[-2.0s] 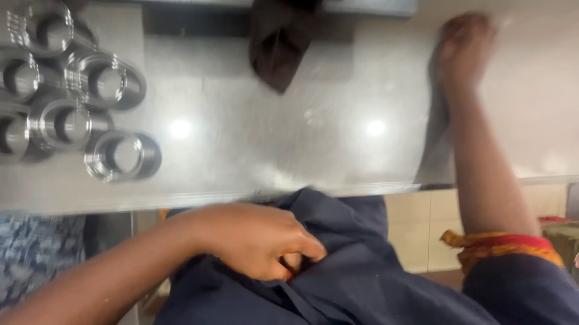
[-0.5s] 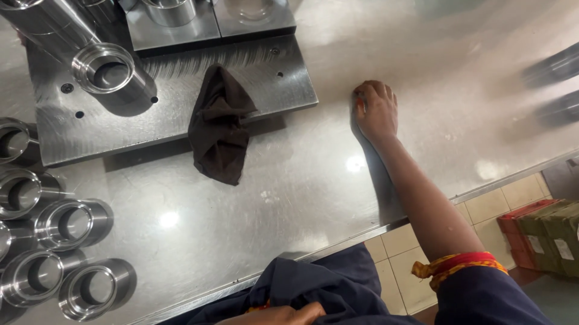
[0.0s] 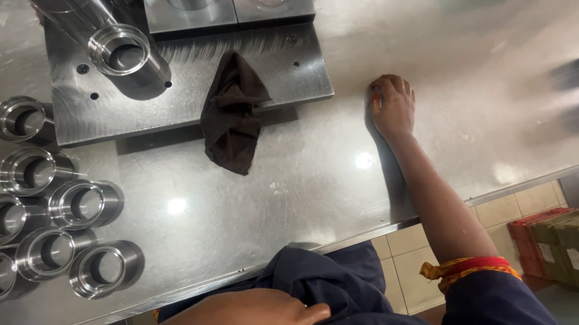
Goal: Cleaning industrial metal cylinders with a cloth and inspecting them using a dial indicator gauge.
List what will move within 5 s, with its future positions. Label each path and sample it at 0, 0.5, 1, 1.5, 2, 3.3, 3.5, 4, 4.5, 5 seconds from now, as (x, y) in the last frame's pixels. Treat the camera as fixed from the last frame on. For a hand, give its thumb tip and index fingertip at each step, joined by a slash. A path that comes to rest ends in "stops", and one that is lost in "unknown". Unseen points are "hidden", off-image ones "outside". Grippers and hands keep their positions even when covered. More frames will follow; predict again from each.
right hand: (376, 98)/(374, 85) (375, 97)/(373, 86) (379, 90)/(377, 78) (380, 93)/(377, 88) (237, 134)/(239, 99) (310, 270)/(314, 268) outside/(359, 317) (378, 207)/(375, 197) (402, 180)/(404, 196) (401, 171)/(405, 187)

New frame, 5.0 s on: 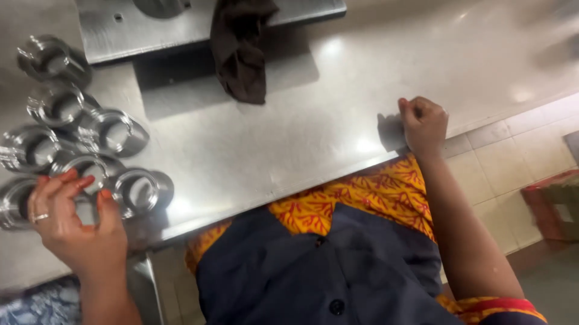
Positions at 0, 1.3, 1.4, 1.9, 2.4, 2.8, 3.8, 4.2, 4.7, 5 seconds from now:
dark brown cloth: (241, 47) (241, 47) (241, 47) (241, 47) (241, 47) (248, 86) (283, 134) (347, 140) (286, 143) (278, 191)
left hand: (109, 195)/(101, 188) (133, 188)/(137, 192) (142, 186)/(144, 190) (165, 199)/(166, 195) (182, 189)/(179, 183) (215, 134)/(158, 102) (292, 157)/(301, 145) (255, 163)/(251, 139) (231, 138)/(234, 131) (220, 154)/(225, 148)
right hand: (407, 99)/(413, 117) (344, 112)/(344, 109) (343, 121)/(344, 117) (356, 113)/(356, 112) (275, 80)/(275, 69) (251, 62)/(236, 58) (316, 152)/(308, 149) (400, 81)/(412, 85) (290, 127)/(281, 82) (309, 183)/(311, 177)

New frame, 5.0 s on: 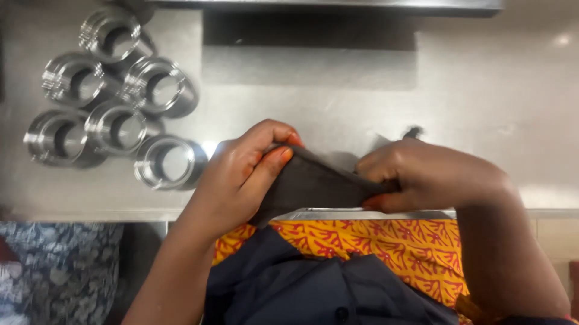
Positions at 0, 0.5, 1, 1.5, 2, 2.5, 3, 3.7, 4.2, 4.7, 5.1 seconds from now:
dark brown cloth: (312, 182) (471, 189) (321, 143) (352, 162) (366, 170) (366, 236) (444, 147) (351, 136) (374, 160) (382, 161) (381, 240)
shiny steel cylinder: (169, 162) (177, 162) (327, 196) (313, 180) (291, 174) (354, 172) (359, 124) (354, 80) stops
shiny steel cylinder: (158, 86) (158, 86) (158, 86) (158, 86) (158, 86) (158, 86) (158, 86) (345, 194) (342, 182) (338, 181) (368, 163)
left hand: (281, 152)/(288, 144) (211, 178)/(176, 178) (336, 225)/(329, 203) (335, 213)/(322, 155) (247, 178)/(307, 143) (363, 228)/(365, 184) (341, 148)/(341, 135) (347, 209)/(352, 183) (363, 223)/(358, 175) (307, 200)/(338, 159) (374, 201)/(384, 181)
right hand: (364, 206)/(367, 198) (420, 164)/(425, 166) (306, 186)/(309, 166) (336, 176)/(331, 169) (323, 227)/(348, 178) (408, 135)/(335, 143) (434, 180)/(465, 120) (321, 171)/(323, 146) (358, 175)/(356, 153) (346, 229)/(368, 157) (428, 136)/(333, 154)

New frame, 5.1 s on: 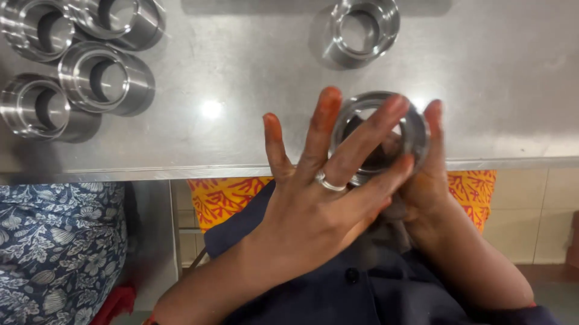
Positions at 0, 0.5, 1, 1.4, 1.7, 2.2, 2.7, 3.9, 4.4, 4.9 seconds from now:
dark brown cloth: (389, 221) (376, 82) (428, 115) outside outside outside (535, 77) outside outside outside
shiny steel cylinder: (362, 30) (362, 30) (422, 65) outside outside outside (559, 45) hidden (532, 36) (532, 36)
shiny steel cylinder: (380, 137) (345, 106) (348, 83) outside outside outside outside outside outside outside
left hand: (385, 179)/(398, 155) (344, 136)/(340, 119) (345, 107)/(341, 94) outside outside outside outside (191, 115)/(154, 93) (190, 113)/(163, 94) (184, 113)/(163, 95)
right hand: (448, 109)/(341, 130) (373, 107)/(379, 77) (408, 93)/(424, 75) outside outside outside (546, 38)/(565, 20) outside outside outside

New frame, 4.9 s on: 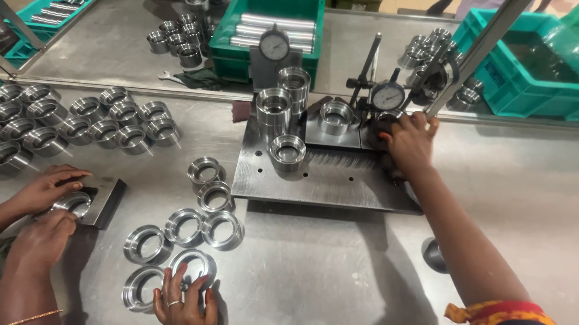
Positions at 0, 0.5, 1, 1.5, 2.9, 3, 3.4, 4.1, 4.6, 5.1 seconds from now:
dark brown cloth: (385, 153) (373, 164) (362, 276) (393, 311) (319, 301) (327, 310) (331, 313) outside outside (343, 294)
shiny steel cylinder: (389, 125) (380, 127) (359, 238) (400, 234) stops
shiny steel cylinder: (192, 269) (192, 269) (192, 269) (192, 269) (182, 282) (183, 283) (300, 321) (339, 314) (343, 308) (330, 304)
left hand: (209, 290)/(199, 275) (205, 292)/(199, 278) (197, 299)/(193, 288) (190, 297)/(189, 290) (204, 293)/(177, 284) (206, 297)/(185, 290) outside/(306, 307) outside/(345, 292) (323, 304)/(339, 279) (311, 278)/(337, 278)
right hand: (371, 150)/(382, 144) (362, 167)/(372, 158) (364, 264)/(368, 248) (404, 307)/(388, 267) (308, 298)/(304, 273) (319, 304)/(315, 279) outside/(322, 316) (364, 315)/(357, 303) (367, 318)/(361, 298) outside/(344, 302)

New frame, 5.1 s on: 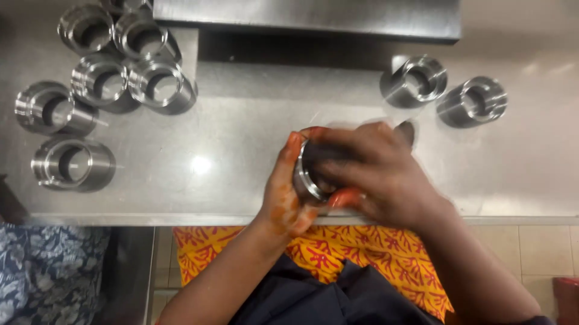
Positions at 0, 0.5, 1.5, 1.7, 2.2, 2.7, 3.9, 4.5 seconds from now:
dark brown cloth: (330, 158) (430, 31) outside (447, 86) (369, 151) (360, 188) (390, 120) (358, 146)
shiny steel cylinder: (312, 172) outside outside (431, 42) (409, 86) stops
shiny steel cylinder: (163, 86) (169, 83) (330, 103) (321, 100) (350, 126) (365, 147) (364, 145) (337, 112)
left hand: (288, 139)/(325, 139) (211, 96)/(164, 73) (347, 129)/(336, 79) (336, 120)/(326, 75) (356, 155)/(363, 98) (361, 174)/(364, 149) (361, 164)/(373, 130) (303, 96)/(338, 83)
right hand: (338, 198)/(331, 167) (413, 29)/(421, 6) outside (434, 59)/(444, 56) (378, 145)/(379, 131) (340, 137)/(340, 132) (366, 117)/(379, 101) (328, 165)/(336, 143)

